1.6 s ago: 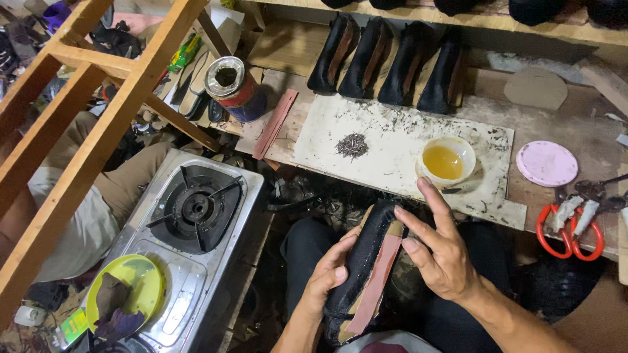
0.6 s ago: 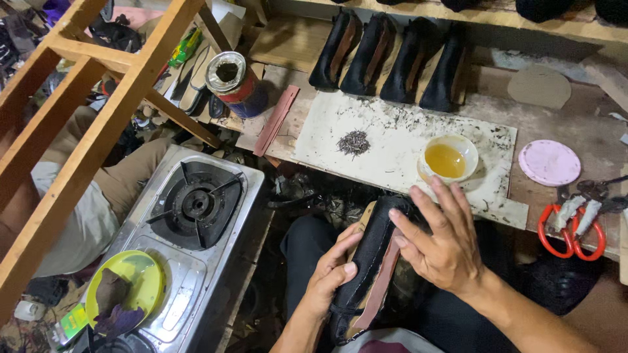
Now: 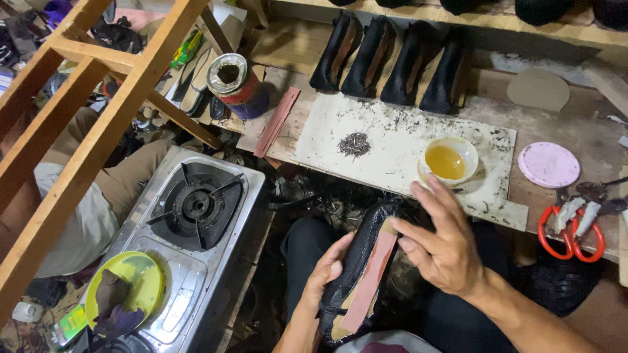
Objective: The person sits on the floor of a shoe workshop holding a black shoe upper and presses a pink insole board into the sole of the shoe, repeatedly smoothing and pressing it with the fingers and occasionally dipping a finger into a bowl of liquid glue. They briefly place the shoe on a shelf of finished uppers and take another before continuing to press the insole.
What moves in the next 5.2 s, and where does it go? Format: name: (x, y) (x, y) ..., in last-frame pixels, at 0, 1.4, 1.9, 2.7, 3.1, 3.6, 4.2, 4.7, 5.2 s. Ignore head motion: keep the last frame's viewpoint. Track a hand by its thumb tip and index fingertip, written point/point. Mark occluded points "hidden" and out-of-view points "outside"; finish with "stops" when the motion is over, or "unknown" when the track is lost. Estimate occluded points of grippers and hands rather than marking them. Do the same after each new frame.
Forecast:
black shoe with pink insole strip: (361, 273) (368, 277) (357, 250) (373, 261) (367, 259) (374, 251) (362, 242) (365, 254) (377, 243)
left hand: (336, 265)/(355, 235) (327, 271)/(368, 249) (329, 258)/(353, 226) (345, 267)/(369, 233) (337, 265)/(363, 231) (344, 259)/(369, 226) (334, 249)/(358, 221) (335, 258)/(362, 227) (349, 246)/(373, 218)
right hand: (406, 236)/(397, 215) (413, 246)/(402, 205) (431, 185)/(447, 164) (405, 233)/(397, 213) (440, 183)/(456, 178) (415, 234)/(402, 212) (390, 267)/(385, 246) (439, 179)/(456, 171) (388, 289)/(376, 269)

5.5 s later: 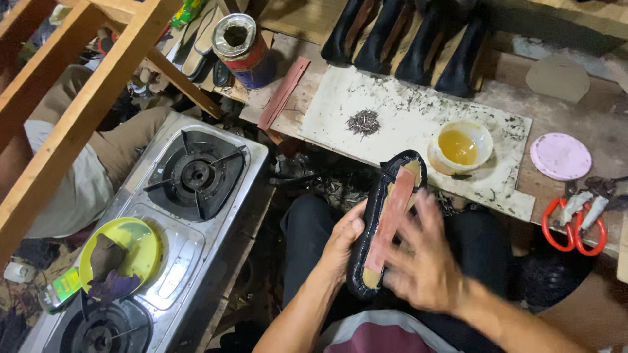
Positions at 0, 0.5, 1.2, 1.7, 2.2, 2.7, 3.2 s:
black shoe with pink insole strip: (387, 224) (387, 222) (393, 234) (390, 245) (379, 250) (377, 250) (298, 139)
left hand: (358, 223)/(381, 197) (369, 218)/(381, 196) (369, 239)/(383, 205) (366, 258)/(380, 215) (348, 251)/(376, 218) (332, 250)/(349, 240) (260, 173)/(283, 147)
right hand: (390, 274)/(378, 243) (387, 286)/(376, 263) (396, 257)/(389, 239) (404, 244)/(401, 224) (430, 229)/(420, 205) (458, 189)/(433, 172) (416, 233)/(415, 204)

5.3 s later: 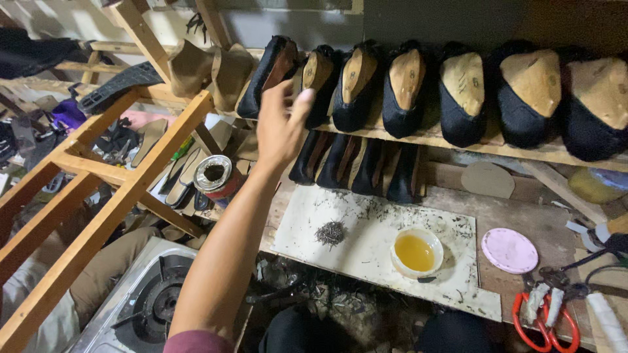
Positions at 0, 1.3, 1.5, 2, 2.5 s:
black shoe with pink insole strip: (319, 83) outside outside outside outside
left hand: (306, 96)/(292, 90) (308, 333)/(335, 321) (314, 331)/(332, 308) (343, 344)/(355, 303) (346, 333)/(361, 306)

